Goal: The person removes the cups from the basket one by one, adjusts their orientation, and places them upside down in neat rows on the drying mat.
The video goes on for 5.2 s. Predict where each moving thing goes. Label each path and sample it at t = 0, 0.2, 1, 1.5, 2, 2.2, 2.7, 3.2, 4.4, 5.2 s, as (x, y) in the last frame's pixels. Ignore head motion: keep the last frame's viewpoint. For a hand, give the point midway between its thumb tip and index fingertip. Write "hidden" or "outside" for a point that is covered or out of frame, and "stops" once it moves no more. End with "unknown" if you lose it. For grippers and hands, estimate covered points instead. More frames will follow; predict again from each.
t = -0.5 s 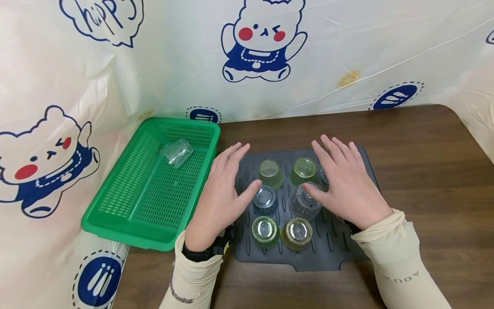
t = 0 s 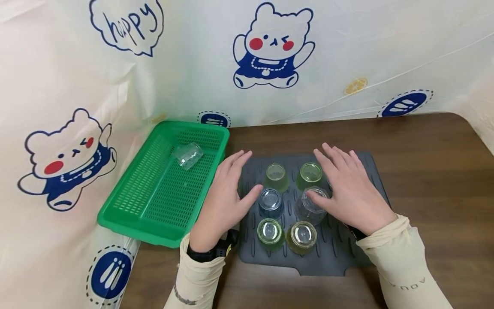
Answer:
clear plastic cup: (189, 155) (189, 155) (193, 158) (200, 159) (202, 162) (203, 166) (245, 141) (351, 196) (306, 187) hidden
left hand: (246, 169) (225, 167) (180, 159) (185, 162) (186, 163) (185, 164) (214, 148) (289, 205) (281, 197) unknown
right hand: (306, 172) (308, 171) (314, 172) (311, 174) (308, 177) (308, 179) (324, 165) (344, 188) (319, 184) unknown

